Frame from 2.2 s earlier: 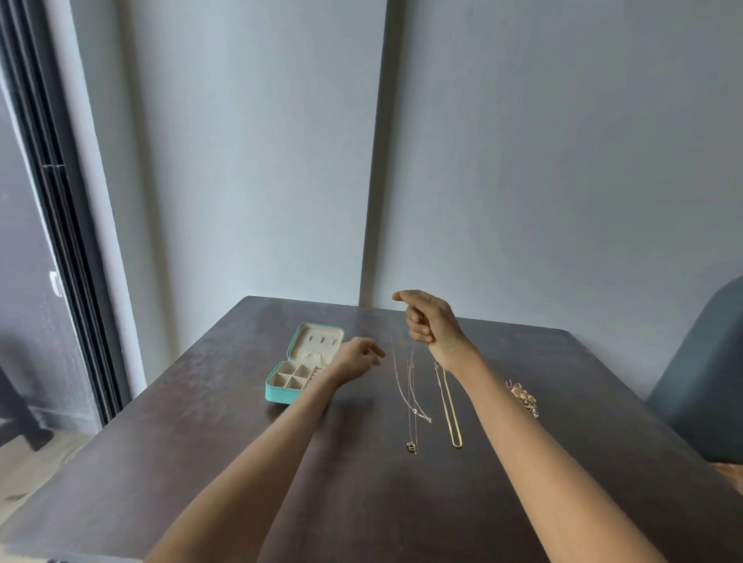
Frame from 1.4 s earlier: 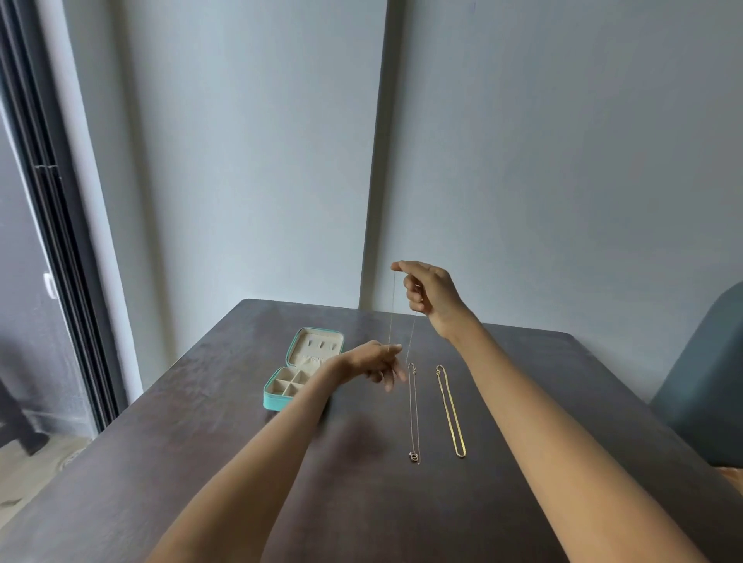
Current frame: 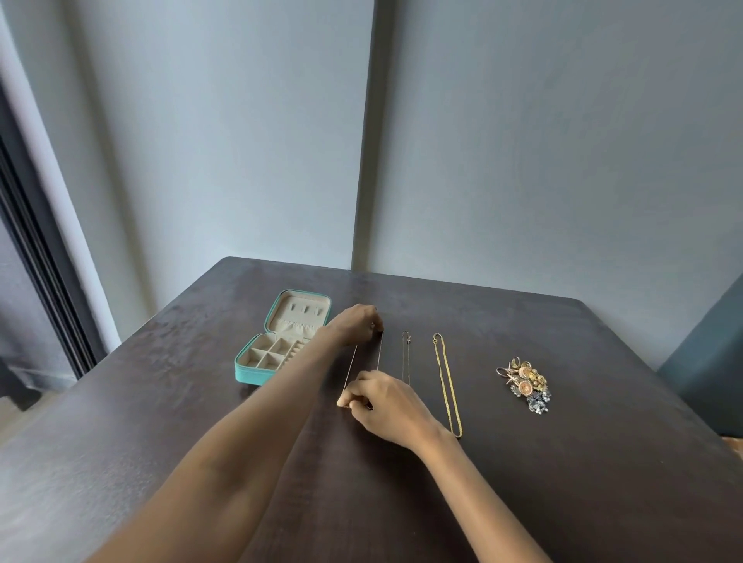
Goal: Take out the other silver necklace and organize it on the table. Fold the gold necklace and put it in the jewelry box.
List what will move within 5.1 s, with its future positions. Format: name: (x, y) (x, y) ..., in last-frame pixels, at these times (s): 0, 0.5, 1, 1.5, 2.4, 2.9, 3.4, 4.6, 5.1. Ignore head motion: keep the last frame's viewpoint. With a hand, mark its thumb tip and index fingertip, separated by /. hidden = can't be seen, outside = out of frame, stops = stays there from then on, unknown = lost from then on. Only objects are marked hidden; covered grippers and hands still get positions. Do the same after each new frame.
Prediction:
thin silver necklace with ring pendant: (365, 361) (365, 374) (365, 388) (371, 381) (370, 380) (367, 388) stops
gold chain necklace: (447, 385) (447, 385) (447, 385) (447, 385) (447, 385) (447, 385) (447, 385) (444, 388) (423, 344)
left hand: (363, 329)/(377, 332) (357, 333)/(373, 336) (365, 333)/(373, 328) (370, 325)/(375, 322) (370, 323)/(376, 321) (377, 325)/(386, 316) (409, 313)/(417, 307) (448, 282)/(446, 312) (412, 252)/(432, 259)
right hand: (353, 399)/(338, 406) (408, 390)/(371, 384) (401, 414)/(370, 420) (385, 433)/(363, 441) (384, 422)/(363, 434) (419, 403)/(388, 387) (459, 343)/(450, 352) (466, 300)/(468, 305) (421, 309)/(412, 318)

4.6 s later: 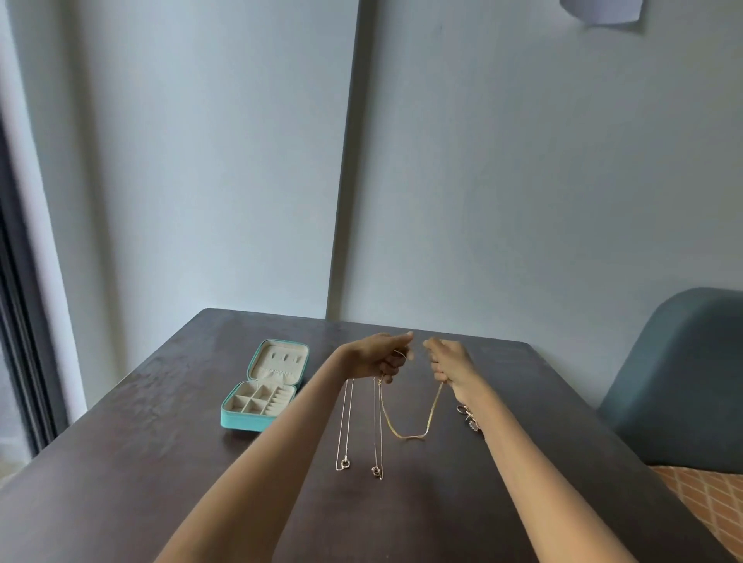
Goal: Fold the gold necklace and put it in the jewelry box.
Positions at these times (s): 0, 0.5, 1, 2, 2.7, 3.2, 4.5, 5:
gold chain necklace: (411, 424) (392, 385) (407, 374) (387, 373) (387, 386) (385, 376) (403, 363) (386, 347)
left hand: (412, 331)/(410, 356) (381, 306)/(397, 312) (398, 322)/(403, 346) (388, 360)/(400, 370) (407, 358)/(407, 383) (402, 355)/(408, 369) (401, 372)/(401, 369) (383, 357)/(384, 342)
right hand: (427, 346)/(429, 350) (390, 355)/(383, 363) (410, 325)/(411, 340) (398, 378)/(393, 378) (397, 369)/(392, 372) (395, 366)/(393, 367) (412, 354)/(415, 358) (400, 335)/(404, 339)

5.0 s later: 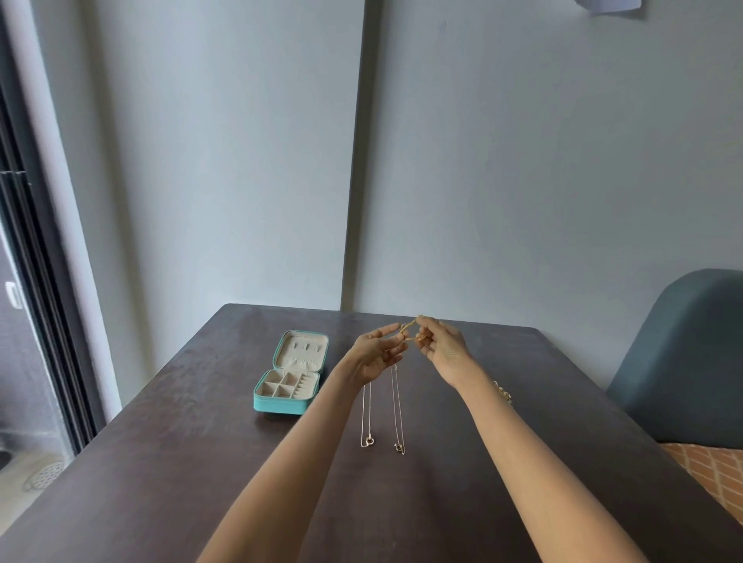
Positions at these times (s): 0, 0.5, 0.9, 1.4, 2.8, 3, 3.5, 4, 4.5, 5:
gold chain necklace: (404, 333) (384, 334) (373, 333) (347, 321) (295, 359) (298, 360) (300, 359) (304, 357) (297, 364) (295, 365)
teal jewelry box: (291, 373) (291, 373) (291, 373) (291, 373) (295, 384) (298, 387) stops
left hand: (400, 342)/(402, 329) (385, 351)/(388, 338) (373, 346)/(366, 337) (323, 327)/(321, 321) (286, 358)/(288, 350) (289, 360)/(292, 348) (292, 360)/(293, 342) stops
right hand: (416, 322)/(420, 325) (388, 322)/(390, 321) (379, 319)/(383, 306) (350, 311)/(350, 301) (297, 339)/(296, 337) (299, 335)/(299, 332) (314, 362)/(303, 356) (314, 354)/(306, 349) (314, 360)/(300, 351) (310, 369)/(298, 361)

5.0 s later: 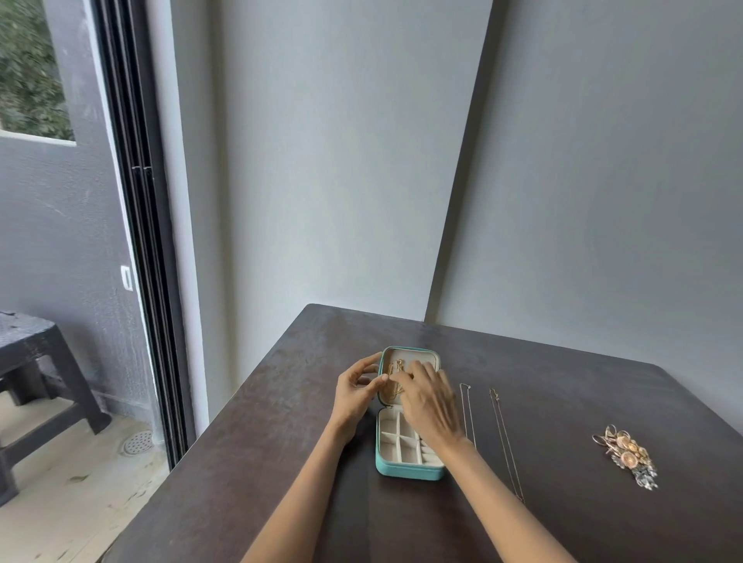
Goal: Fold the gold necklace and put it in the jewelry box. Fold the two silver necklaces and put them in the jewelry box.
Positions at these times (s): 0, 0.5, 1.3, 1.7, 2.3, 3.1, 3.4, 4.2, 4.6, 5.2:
thin silver necklace with dark pendant: (506, 445) (506, 445) (506, 445) (506, 445) (506, 445) (506, 445) (511, 451) (546, 342) (515, 375) (535, 385)
left hand: (390, 377)/(387, 357) (387, 380)/(386, 359) (384, 380)/(386, 366) (383, 379)/(386, 370) (352, 364)/(367, 365) (485, 367)/(494, 375) (483, 373)/(488, 377) (501, 323)/(505, 339) (485, 344)/(500, 349) (487, 345)/(496, 358)
right hand: (408, 391)/(395, 380) (407, 402)/(396, 412) (414, 419)/(391, 403) (424, 408)/(408, 383) (443, 394)/(440, 370) (502, 415)/(506, 418) (497, 406)/(503, 414) (547, 350)/(558, 355) (498, 371)/(499, 385) (512, 357)/(517, 373)

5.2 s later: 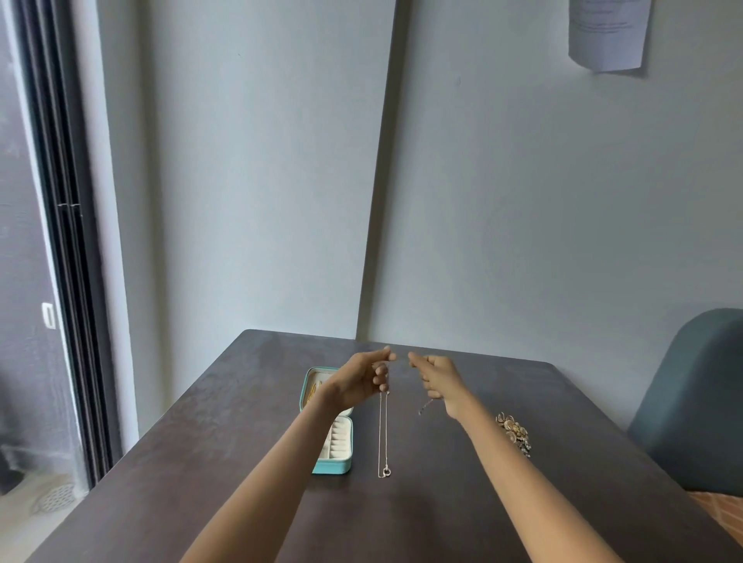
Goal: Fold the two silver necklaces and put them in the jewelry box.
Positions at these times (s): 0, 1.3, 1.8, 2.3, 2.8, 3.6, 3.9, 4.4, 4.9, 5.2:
thin silver necklace with dark pendant: (412, 374) (384, 379) (398, 402) (420, 401) (412, 399) (406, 392) (410, 381) (402, 383) (400, 376) (388, 375)
left hand: (387, 348)/(393, 358) (378, 347)/(391, 351) (404, 389)/(412, 401) (418, 388)/(415, 418) (417, 369)/(422, 403) (399, 387)/(403, 382) (404, 368)/(404, 353) (404, 370)/(401, 349) (392, 361)/(395, 346) (383, 362)/(384, 349)
right hand: (409, 358)/(412, 371) (387, 390)/(389, 404) (404, 400)/(404, 406) (423, 388)/(424, 389) (424, 399)/(408, 395) (409, 398)/(415, 401) (407, 396)/(411, 403) (400, 396)/(402, 397) (395, 362)/(398, 341) (384, 365)/(385, 343)

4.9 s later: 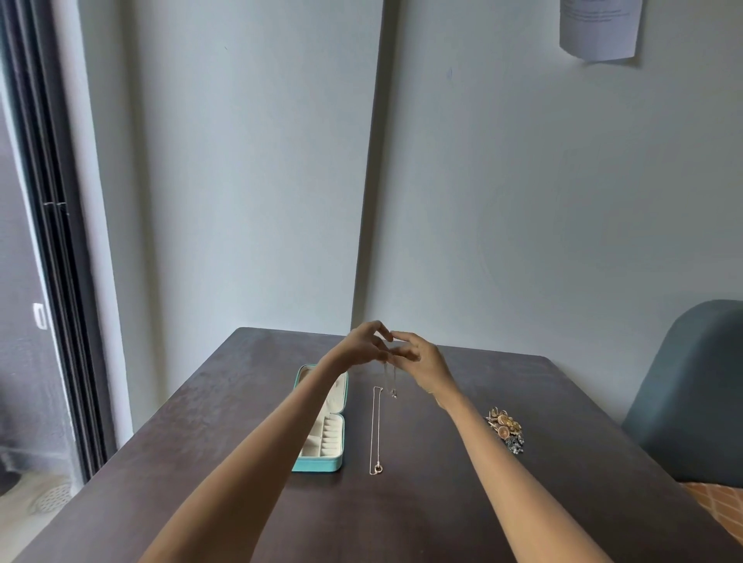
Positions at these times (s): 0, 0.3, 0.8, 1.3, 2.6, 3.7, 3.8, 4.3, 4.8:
thin silver necklace with dark pendant: (390, 373) (379, 371) (338, 381) (324, 388) stops
left hand: (384, 358)/(387, 342) (375, 358)/(375, 345) (337, 364)/(338, 345) (302, 375)/(289, 367) (298, 389)/(297, 375) stops
right hand: (386, 358)/(389, 337) (375, 362)/(376, 339) (338, 365)/(340, 365) (326, 371)/(324, 373) (339, 392)/(329, 385) (326, 374)/(330, 370) (324, 376)/(329, 369) (318, 374)/(326, 369) (337, 409)/(321, 405)

